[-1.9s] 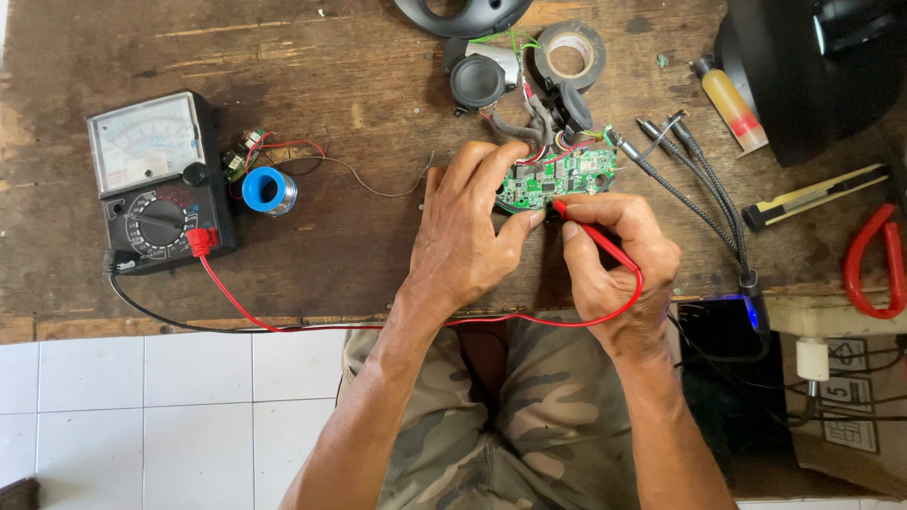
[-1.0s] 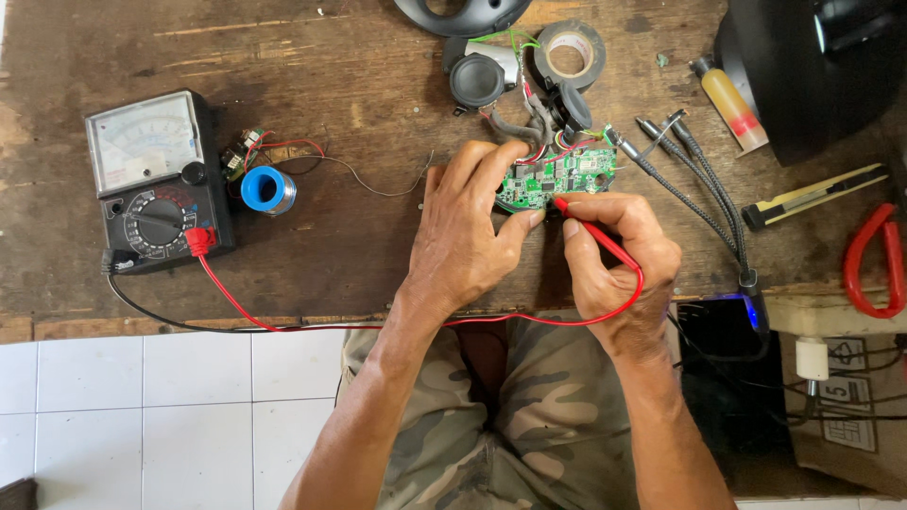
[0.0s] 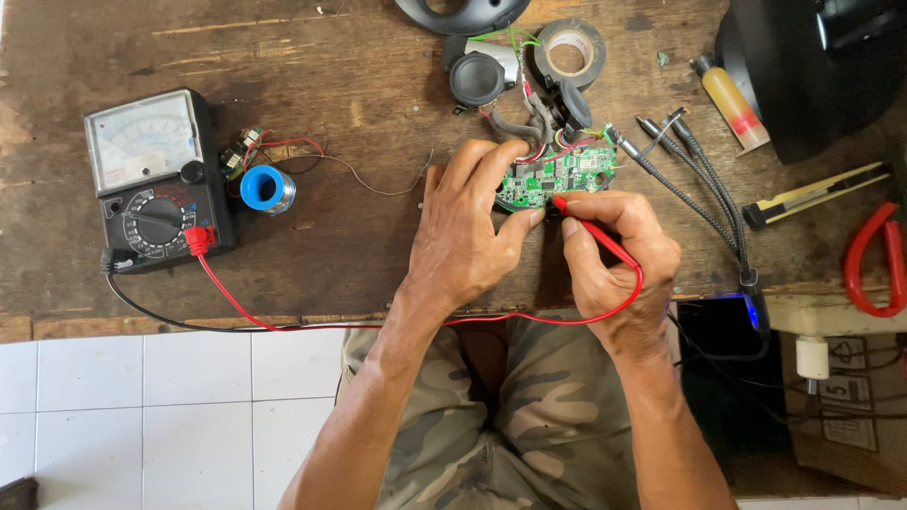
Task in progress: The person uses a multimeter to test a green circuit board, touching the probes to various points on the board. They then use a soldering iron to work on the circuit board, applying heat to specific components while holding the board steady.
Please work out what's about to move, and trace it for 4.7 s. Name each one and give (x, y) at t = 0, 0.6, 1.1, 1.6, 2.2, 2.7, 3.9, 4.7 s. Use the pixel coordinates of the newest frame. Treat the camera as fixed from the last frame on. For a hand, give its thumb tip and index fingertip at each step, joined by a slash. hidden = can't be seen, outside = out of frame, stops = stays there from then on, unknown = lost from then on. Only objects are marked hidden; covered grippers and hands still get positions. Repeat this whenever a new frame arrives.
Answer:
red multimeter probe: (598, 234) (598, 233) (598, 233) (599, 234) (598, 234) (598, 233) (625, 236) (613, 237)
right hand: (572, 215)/(571, 207) (569, 216)/(570, 207) (569, 217)/(570, 209) (571, 216)/(572, 208) (572, 215)/(571, 207) (572, 215)/(570, 207) (601, 214)/(601, 209) (587, 216)/(587, 213)

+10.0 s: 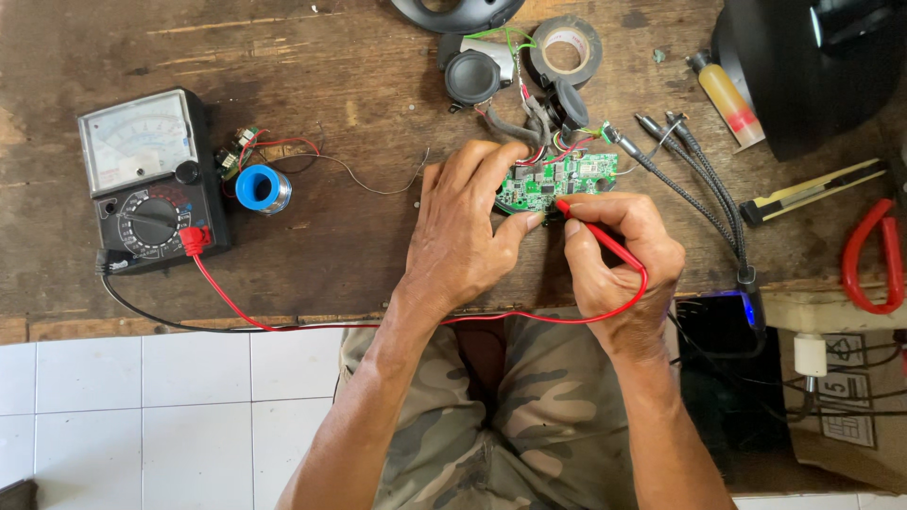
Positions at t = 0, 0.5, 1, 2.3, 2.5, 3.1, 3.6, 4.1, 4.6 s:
red multimeter probe: (602, 237) (657, 234) (682, 211) (654, 273) (654, 273) (654, 273) (654, 273) hidden hidden
braided multi-head charging cable: (709, 197) (709, 197) (709, 197) (745, 220) (744, 230) (704, 133) (757, 224) (736, 219) (736, 219)
right hand: (573, 217)/(574, 211) (626, 209)/(632, 206) (676, 217)/(678, 157) (609, 151)/(627, 127) (625, 142)/(628, 138) (622, 148)/(623, 144) (661, 115)/(660, 97) (622, 165)/(623, 154) (551, 165)/(556, 148)

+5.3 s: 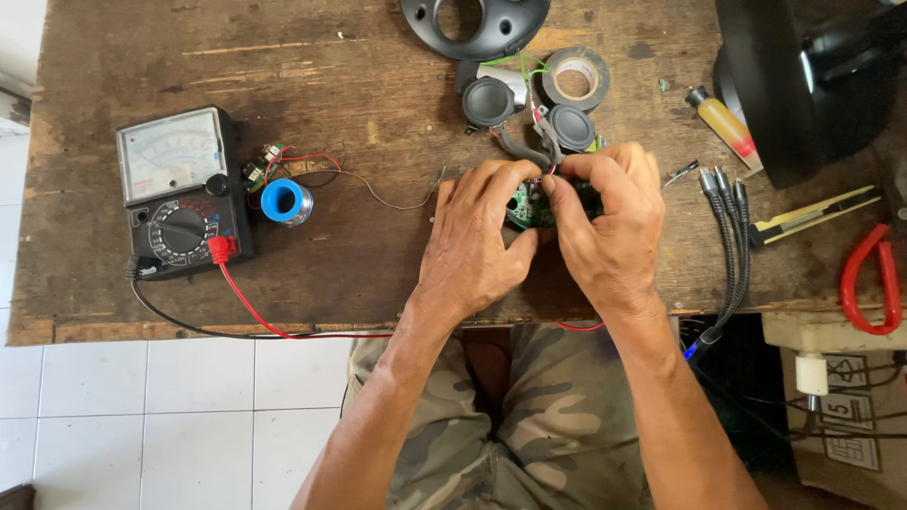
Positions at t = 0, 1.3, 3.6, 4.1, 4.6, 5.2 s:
green circuit board: (547, 203) (542, 205) (591, 141) (593, 139) (590, 144) (583, 143)
orange soldering iron: hidden hidden hidden (709, 256) (700, 258) (752, 253)
left hand: (528, 236)/(539, 173) (537, 236)/(540, 168) (567, 179)/(563, 107) (562, 180)/(561, 123) stops
right hand: (550, 172)/(562, 168) (547, 166)/(558, 173) outside/(888, 335) (707, 260)/(720, 247) (701, 260)/(716, 251) (790, 243)/(743, 243)

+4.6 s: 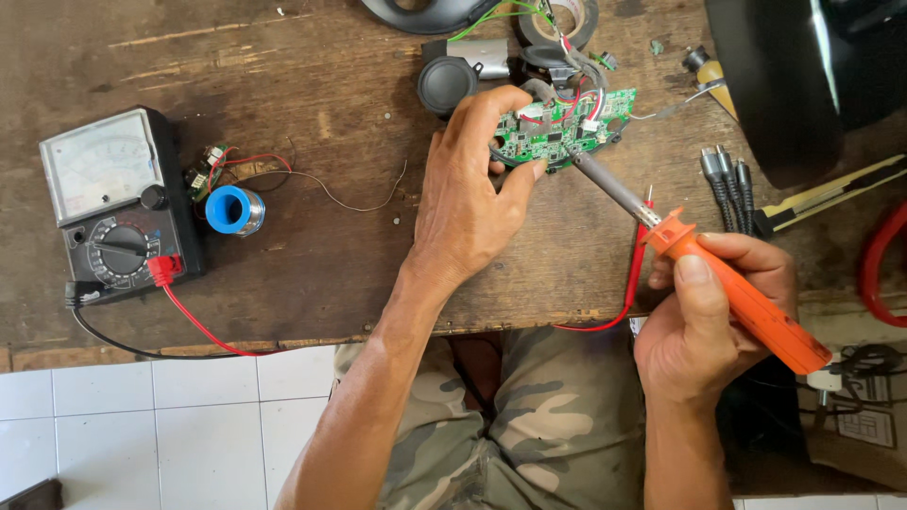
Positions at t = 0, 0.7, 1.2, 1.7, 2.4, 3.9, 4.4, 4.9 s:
green circuit board: (564, 129) (557, 128) (558, 129) (540, 147) (550, 128) stops
orange soldering iron: (694, 258) (756, 248) (826, 355) (738, 375) (697, 261) (662, 258) (669, 256) (661, 256)
left hand: (533, 172)/(530, 110) (533, 177)/(526, 109) (530, 163)/(525, 108) (516, 160)/(512, 108) stops
right hand: (695, 261)/(713, 248) (800, 237)/(746, 236) (806, 439)/(844, 361) (768, 387)/(779, 362) (692, 276)/(716, 249) (655, 272)/(681, 250) (664, 273)/(695, 252) (657, 271)/(684, 249)

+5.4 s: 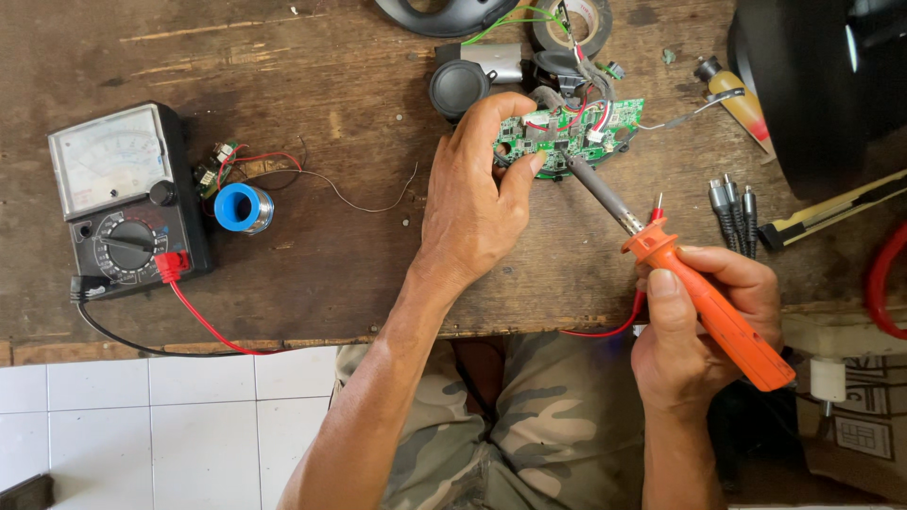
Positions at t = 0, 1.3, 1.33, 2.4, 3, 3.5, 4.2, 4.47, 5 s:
green circuit board: (568, 135) (568, 134) (568, 135) (569, 135) (569, 134) (569, 135) (570, 136) (572, 135) (638, 140)
orange soldering iron: (672, 264) (674, 264) (674, 264) (675, 266) (672, 264) (685, 266) (709, 269) (708, 270) (801, 320)
left hand: (534, 163)/(530, 115) (534, 162)/(530, 113) (534, 163)/(530, 113) (534, 163)/(530, 113) (534, 162)/(530, 113) (535, 162)/(532, 110) (544, 182)/(525, 103) (545, 178)/(530, 107) (652, 76)/(570, 9)
right hand: (668, 281)/(698, 259) (669, 280)/(699, 259) (669, 281)/(698, 260) (670, 283)/(700, 262) (667, 281)/(695, 260) (683, 281)/(712, 258) (715, 287)/(728, 266) (712, 284)/(731, 266) (814, 351)/(823, 327)

